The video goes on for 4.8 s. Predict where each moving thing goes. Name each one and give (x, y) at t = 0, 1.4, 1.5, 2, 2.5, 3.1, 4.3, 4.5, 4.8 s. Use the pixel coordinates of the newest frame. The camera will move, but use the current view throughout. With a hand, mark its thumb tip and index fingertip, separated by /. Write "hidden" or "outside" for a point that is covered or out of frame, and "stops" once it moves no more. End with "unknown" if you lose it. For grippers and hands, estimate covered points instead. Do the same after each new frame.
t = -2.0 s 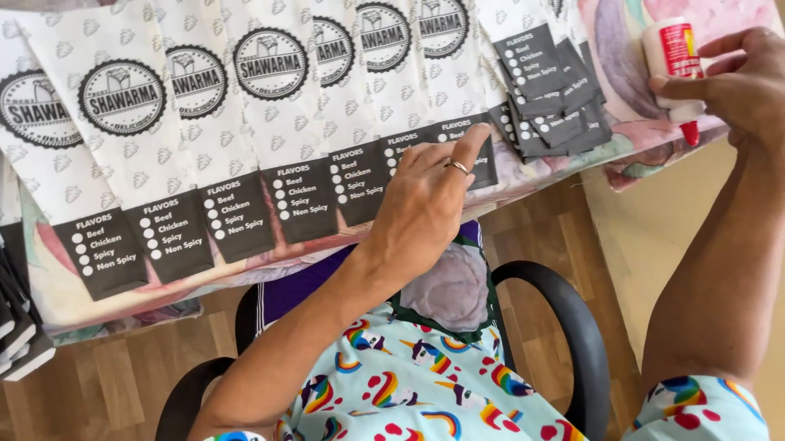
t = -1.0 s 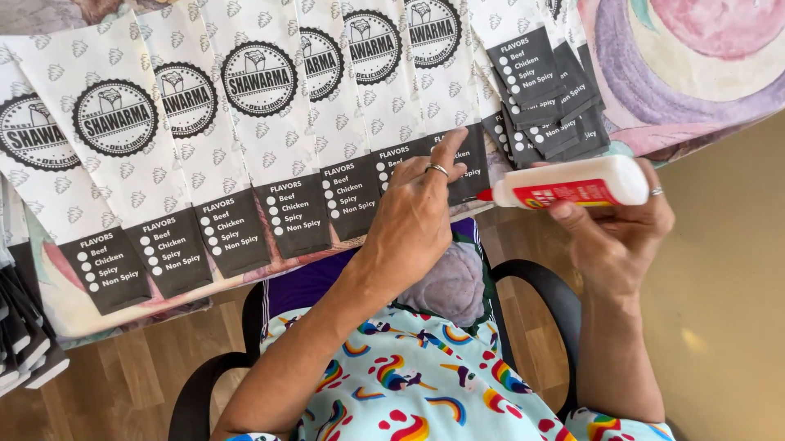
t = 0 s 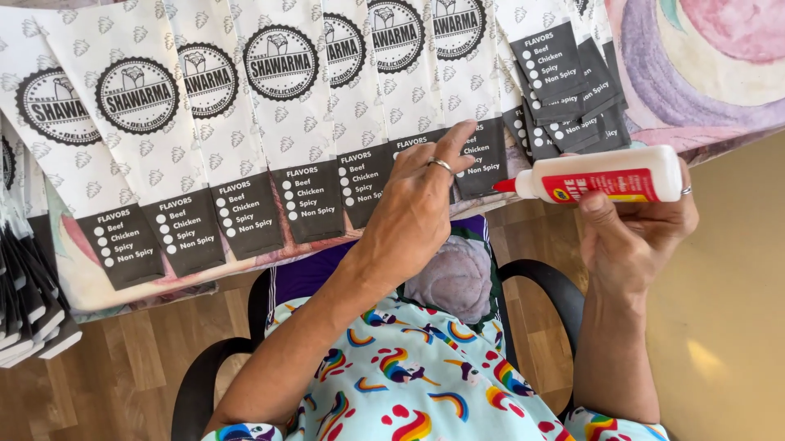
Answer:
white glue bottle with red cap: (597, 179) (508, 193) (487, 196) (544, 193) (529, 189) (464, 196) (497, 188) (457, 203) (440, 201)
left hand: (441, 181)/(467, 126) (422, 221)/(424, 147) (421, 221)/(422, 142) (424, 208)/(419, 142) (390, 206)/(423, 139) (368, 229)/(353, 154) (372, 227)/(348, 161) (358, 227)/(347, 163) (334, 217)/(343, 162)
right hand: (593, 195)/(634, 169) (500, 213)/(534, 186) (474, 219)/(511, 182) (537, 214)/(580, 176) (521, 209)/(568, 166) (454, 219)/(487, 184) (492, 210)/(548, 152) (455, 224)/(500, 192) (430, 220)/(461, 201)

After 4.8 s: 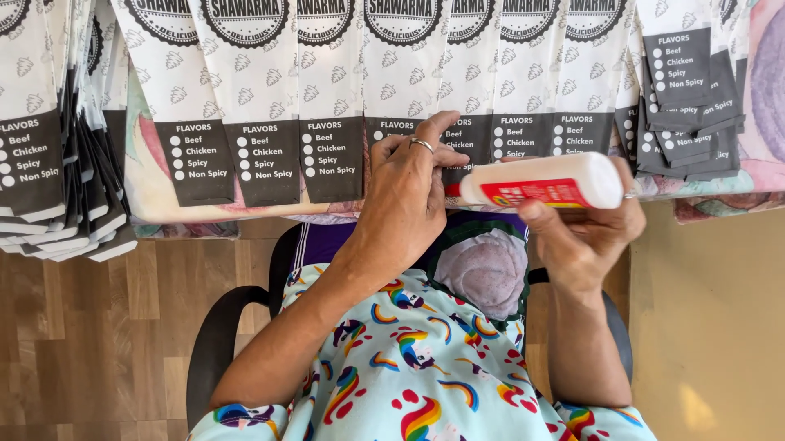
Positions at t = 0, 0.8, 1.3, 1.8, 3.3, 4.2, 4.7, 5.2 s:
white glue bottle with red cap: (540, 184) (497, 179) (517, 182) (477, 184) (456, 171) (468, 166) (343, 171) (370, 164)
left hand: (423, 178)/(458, 119) (380, 206)/(382, 123) (385, 208)/(378, 123) (371, 179)/(380, 121) (323, 203)/(290, 128) (287, 191)/(289, 134) (240, 221)/(199, 133) (251, 207)/(197, 135)
right hand: (525, 201)/(562, 189) (482, 202)/(514, 191) (513, 204)/(579, 193) (461, 202)/(501, 176) (454, 196)/(500, 175) (467, 186)/(501, 152) (330, 196)/(354, 173) (361, 183)/(389, 174)

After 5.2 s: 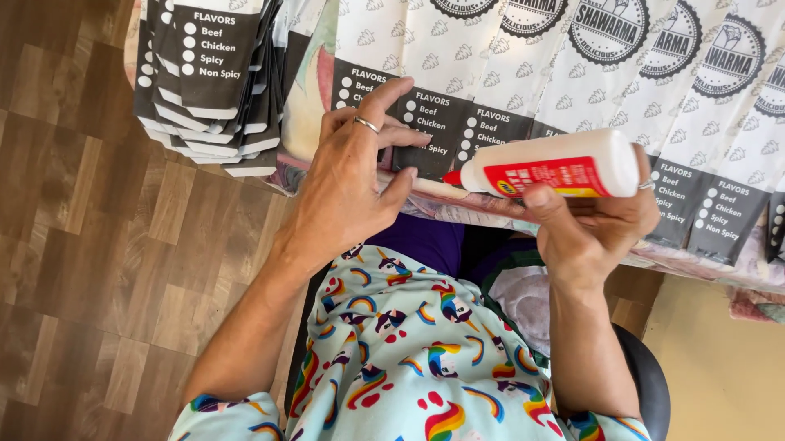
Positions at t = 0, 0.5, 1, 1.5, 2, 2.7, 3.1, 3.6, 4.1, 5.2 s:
white glue bottle with red cap: (549, 167) (487, 158) (561, 178) (457, 139) (422, 128) (406, 124) (514, 146) outside hidden hidden
left hand: (409, 170)/(409, 85) (377, 161)/(414, 85) (372, 113)/(367, 70) (331, 158)/(318, 56) (323, 170)/(313, 55) (311, 148)/(309, 63) (323, 132)/(349, 77) (501, 96)/(532, 77) (511, 290)/(510, 281) (468, 252)/(472, 247)
right hand: (534, 182)/(563, 182) (466, 178)/(494, 176) (556, 197)/(580, 183) (441, 158)/(468, 143) (404, 151)/(427, 140) (388, 145)/(415, 138) (514, 169)/(537, 156) outside outside outside

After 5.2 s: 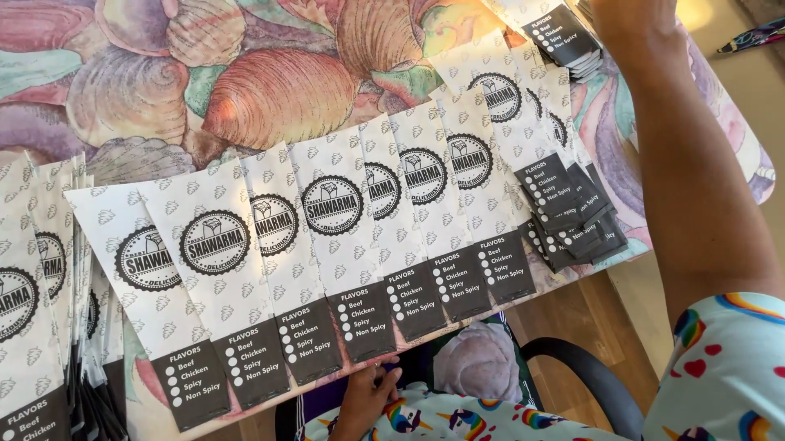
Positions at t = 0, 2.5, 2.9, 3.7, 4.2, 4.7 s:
stack of shawarma wrappers: (540, 18) hidden (551, 22) hidden hidden (561, 1)
left hand: (398, 371)/(402, 361) (397, 368)/(397, 397) (395, 365)/(396, 396) (397, 364)/(398, 395) (398, 365)/(399, 394) (544, 208)/(585, 177)

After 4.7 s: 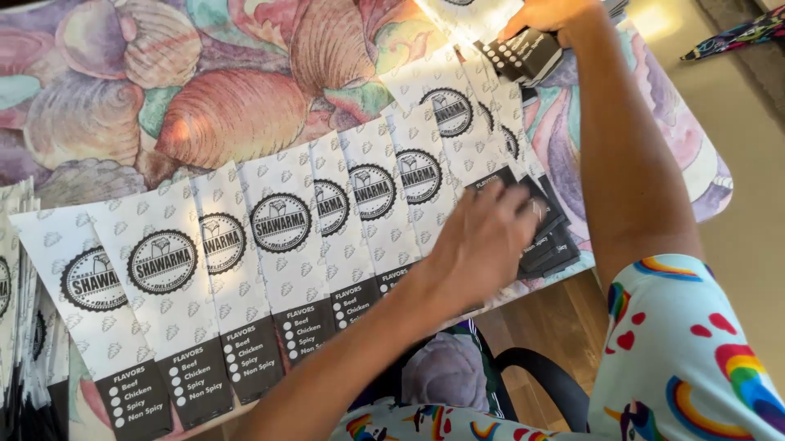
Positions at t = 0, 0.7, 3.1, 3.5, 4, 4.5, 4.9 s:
stack of shawarma wrappers: (497, 31) (510, 19) hidden hidden hidden hidden hidden
black and white shawarma wrapper: (427, 206) (427, 206) (427, 206) (427, 206) (427, 206) (427, 206) (442, 220)
left hand: (496, 233)/(537, 201) (501, 218)/(527, 187) (521, 240)/(547, 175) (505, 218)/(543, 173) (455, 315)/(465, 301) (461, 325)/(459, 320) (464, 317)/(457, 319)
right hand: (497, 35)/(521, 29) (510, 30)/(527, 24) (564, 41)/(571, 56) (607, 232)/(610, 229) (507, 313)/(508, 312) (492, 314)/(491, 317) (491, 308)/(488, 306)

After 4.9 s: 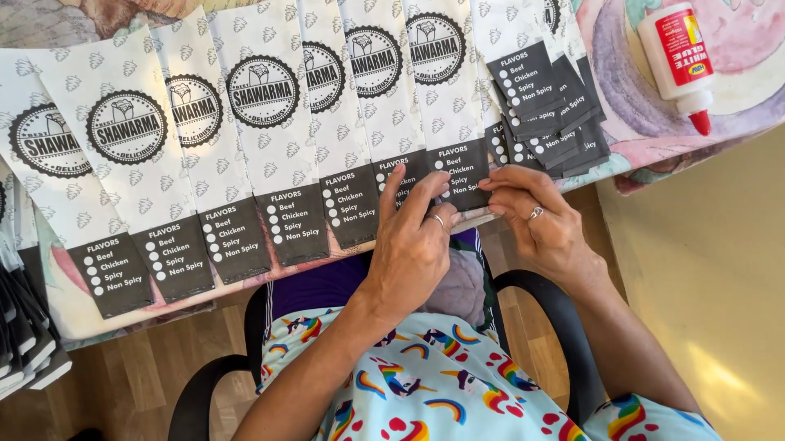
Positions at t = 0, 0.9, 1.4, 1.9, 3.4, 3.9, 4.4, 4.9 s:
black and white shawarma wrapper: (385, 109) (385, 109) (385, 109) (390, 116) (388, 120) (464, 88) (452, 98) (452, 98)
black and white shawarma wrapper: (334, 125) (334, 125) (334, 125) (334, 125) (334, 125) (334, 125) (342, 131) (347, 135)
left hand: (459, 208)/(451, 211) (472, 204)/(454, 183) (452, 233)/(455, 223) (410, 235)/(407, 225) (400, 224)/(399, 220) (345, 257)/(338, 242) (360, 252)/(358, 244) (361, 234)/(353, 248)
right hand: (490, 200)/(488, 198) (483, 187)/(494, 184) (498, 187)/(485, 179) (427, 226)/(427, 215) (447, 205)/(432, 203) (468, 182)/(473, 155) (386, 239)/(383, 233) (387, 222)/(399, 231)

